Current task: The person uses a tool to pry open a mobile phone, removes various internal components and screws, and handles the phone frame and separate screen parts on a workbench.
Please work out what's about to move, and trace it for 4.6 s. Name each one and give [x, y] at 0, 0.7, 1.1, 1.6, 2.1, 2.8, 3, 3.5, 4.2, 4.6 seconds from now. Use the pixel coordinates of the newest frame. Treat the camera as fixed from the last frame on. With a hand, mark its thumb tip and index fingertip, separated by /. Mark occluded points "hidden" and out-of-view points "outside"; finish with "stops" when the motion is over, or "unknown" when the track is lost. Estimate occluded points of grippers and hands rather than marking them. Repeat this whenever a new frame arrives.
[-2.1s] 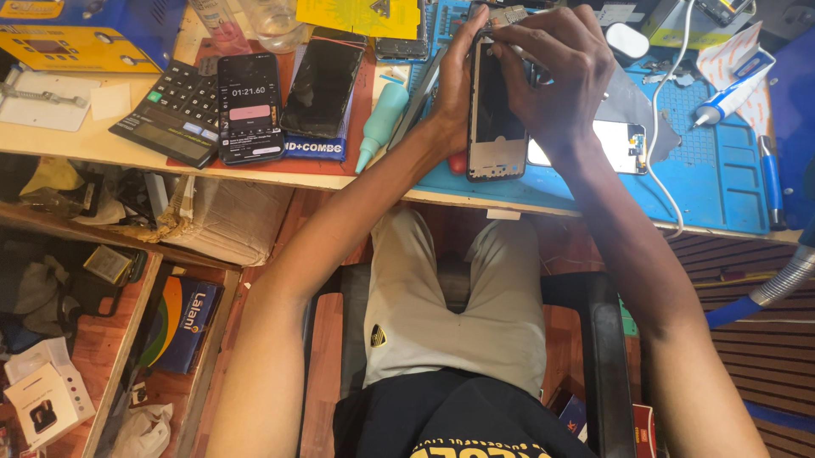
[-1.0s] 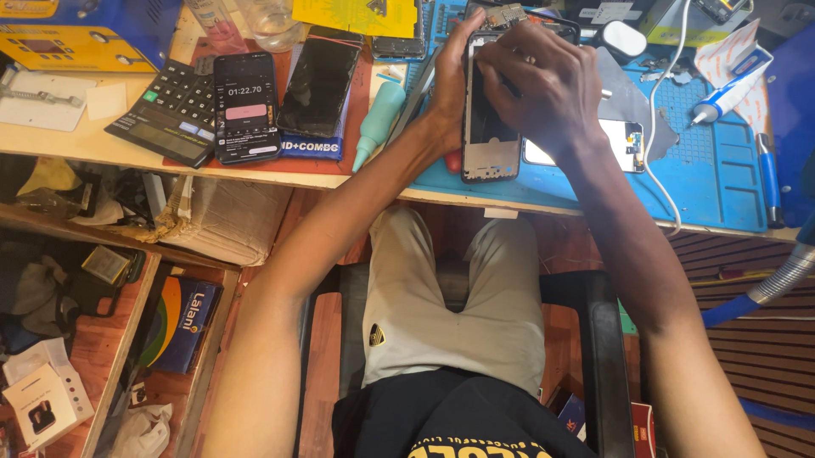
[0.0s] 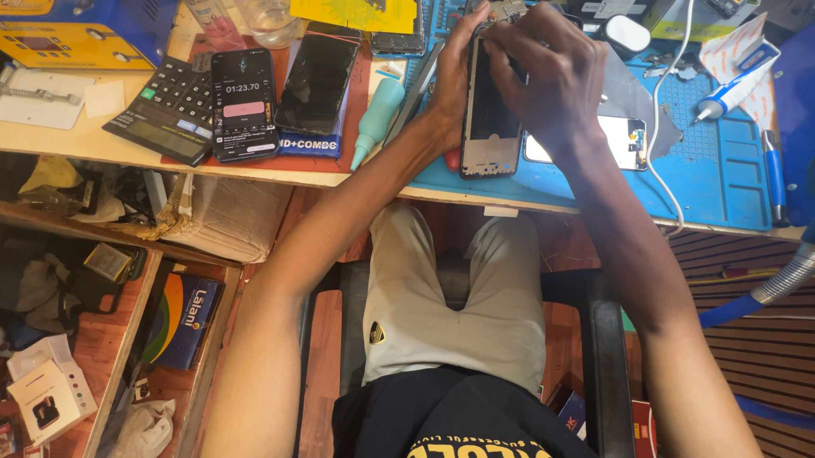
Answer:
thin silver metal pry tool: hidden [547, 70] [544, 72] [540, 75] [544, 86] [547, 81] [548, 80] [550, 76] hidden hidden
left hand: [473, 12]/[520, 28] [469, 9]/[523, 27] [471, 12]/[520, 26] [467, 10]/[516, 30] [469, 7]/[521, 26] [472, 13]/[521, 28] [470, 14]/[516, 20] [470, 12]/[516, 31] [460, 32]/[499, 13] [463, 28]/[497, 22]
right hand: [502, 50]/[493, 38] [497, 69]/[488, 63] [503, 48]/[498, 36] [494, 57]/[487, 51] [487, 87]/[483, 83] [506, 48]/[503, 36] [503, 54]/[493, 42] [501, 74]/[490, 68] [483, 67]/[477, 54] [478, 72]/[472, 61]

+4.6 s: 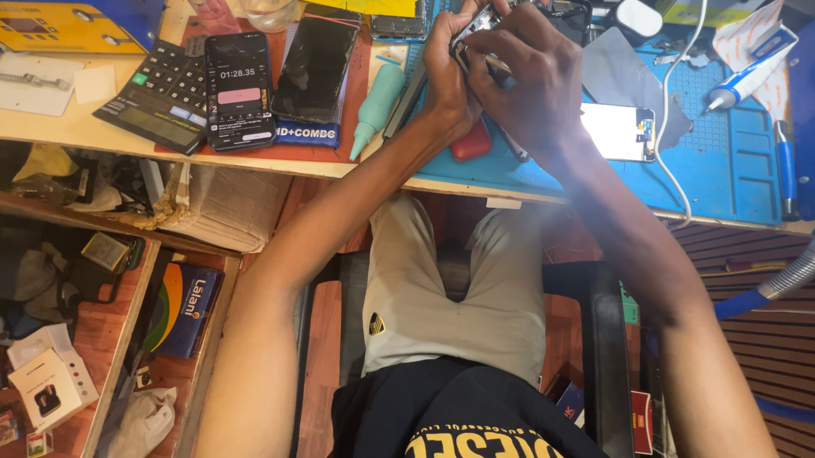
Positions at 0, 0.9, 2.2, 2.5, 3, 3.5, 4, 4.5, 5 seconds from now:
black and silver phone frame: [504, 83] [490, 94] [536, 75] [536, 64] [519, 52] [535, 47] [535, 48] [533, 64] [535, 59]
thin silver metal pry tool: hidden [541, 77] hidden hidden [556, 44] [551, 52] [546, 59] [542, 66] [539, 73]
left hand: [463, 15]/[499, 8] [467, 14]/[502, 23] outside/[543, 14] [496, 18]/[545, 22] outside/[514, 27] [479, 2]/outside [493, 11]/outside [492, 26]/[536, 28] [496, 21]/[553, 5]
right hand: [479, 60]/[472, 49] [483, 91]/[480, 88] [552, 39]/[554, 16] [561, 15]/[556, 6] [519, 40]/[514, 18] [499, 58]/[489, 43] [491, 62]/[486, 50] stops

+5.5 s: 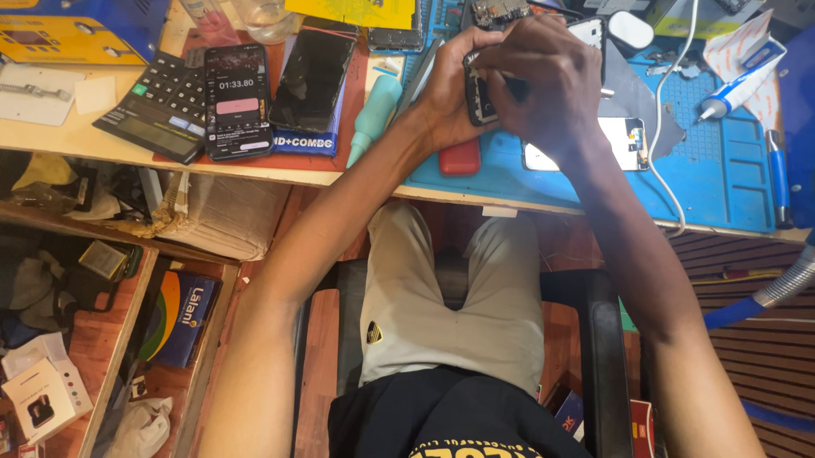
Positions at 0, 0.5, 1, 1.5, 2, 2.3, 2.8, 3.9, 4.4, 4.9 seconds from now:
thin silver metal pry tool: [542, 76] [539, 80] [542, 76] [545, 75] [542, 76] [543, 77] [543, 73] [549, 75] [563, 64] [563, 48]
left hand: [495, 34]/[535, 43] [497, 33]/[545, 26] [497, 30]/[539, 43] [497, 32]/[543, 36] [497, 29]/[545, 27] [499, 28]/[538, 48] [496, 25]/[539, 40] [498, 30]/[537, 52] [501, 33]/[542, 59] [503, 26]/[549, 61]
right hand: [496, 76]/[482, 66] [497, 72]/[484, 59] [500, 70]/[489, 57] [502, 76]/[488, 62] [502, 75]/[487, 60] [503, 79]/[486, 66] [504, 71]/[489, 59] [505, 70]/[491, 62] [515, 79]/[493, 69] [522, 76]/[498, 66]

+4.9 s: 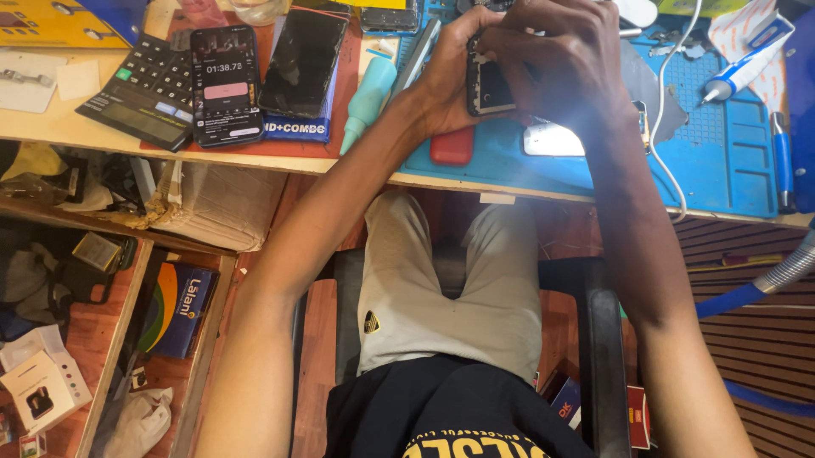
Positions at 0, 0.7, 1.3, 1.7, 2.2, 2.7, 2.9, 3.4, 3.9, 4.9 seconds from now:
black and silver phone frame: [532, 69] [532, 67] [535, 70] [532, 61] [523, 46] [522, 44] [522, 43] [524, 41] [522, 40] [516, 47]
thin silver metal pry tool: [560, 32] [558, 33] [564, 33] [550, 45] [500, 10] [509, 2] [510, 2] [509, 1] [510, 0] [549, 90]
left hand: [498, 9]/[546, 46] [497, 9]/[543, 42] [497, 17]/[545, 45] [493, 6]/[540, 38] [480, 10]/[514, 14] [485, 12]/[527, 18] [484, 9]/[523, 6] [484, 11]/[520, 14] [485, 11]/[520, 20] outside
right hand: [518, 62]/[493, 51] [510, 57]/[493, 48] [509, 75]/[492, 56] [505, 51]/[496, 39] [484, 61]/[483, 51] [487, 61]/[488, 51] [484, 59]/[487, 50] [488, 57]/[484, 53] [489, 57]/[490, 51] outside

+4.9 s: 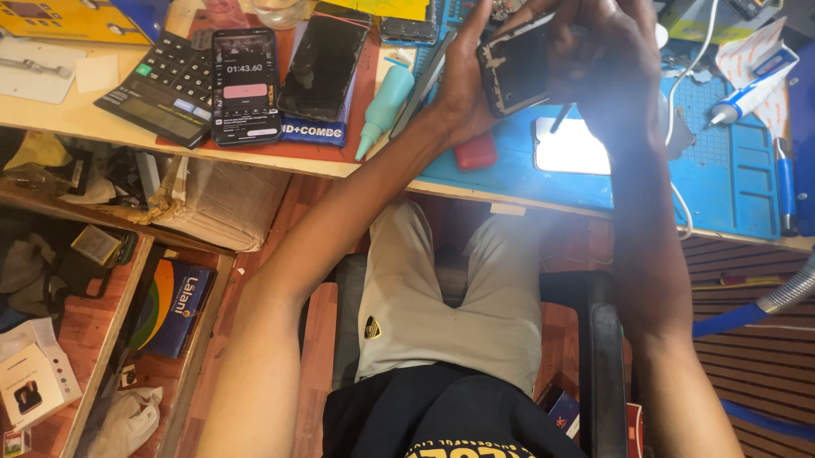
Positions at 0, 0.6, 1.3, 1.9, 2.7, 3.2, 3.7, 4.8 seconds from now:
thin silver metal pry tool: [568, 104] [565, 97] [570, 69] [567, 69] [567, 78] [563, 80] stops
left hand: outside/[562, 3] [507, 24]/outside [487, 4]/[542, 31] outside/[538, 16] [491, 1]/[543, 16] [489, 3]/[535, 14] [490, 3]/[541, 16] [491, 7]/[539, 21]
right hand: [600, 7]/[586, 12] [572, 26]/[570, 23] [531, 60]/[524, 39] [525, 62]/[516, 39] [525, 63]/[512, 42] [516, 66]/[508, 55] [521, 67]/[514, 47] [522, 67]/[514, 45]

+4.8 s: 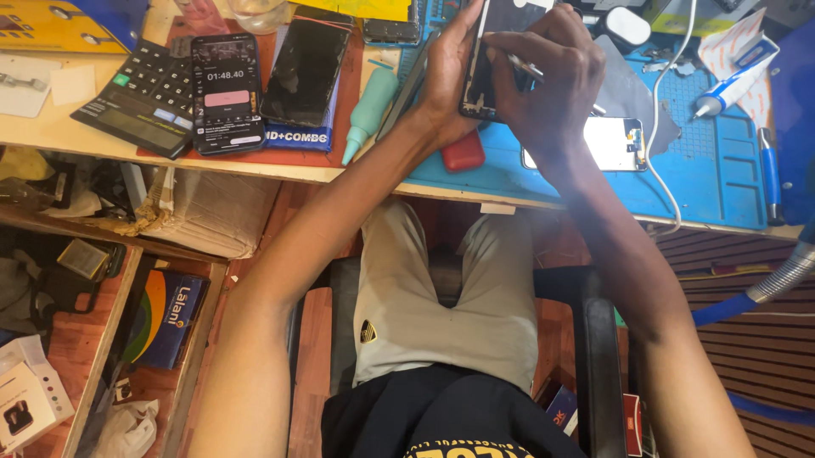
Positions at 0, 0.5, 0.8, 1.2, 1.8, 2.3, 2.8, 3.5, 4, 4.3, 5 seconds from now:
right hand: [504, 63]/[495, 41] [504, 65]/[492, 52] [505, 64]/[492, 50] [506, 62]/[495, 45] [500, 62]/[491, 54] [503, 66]/[491, 51] [498, 64]/[488, 55] stops

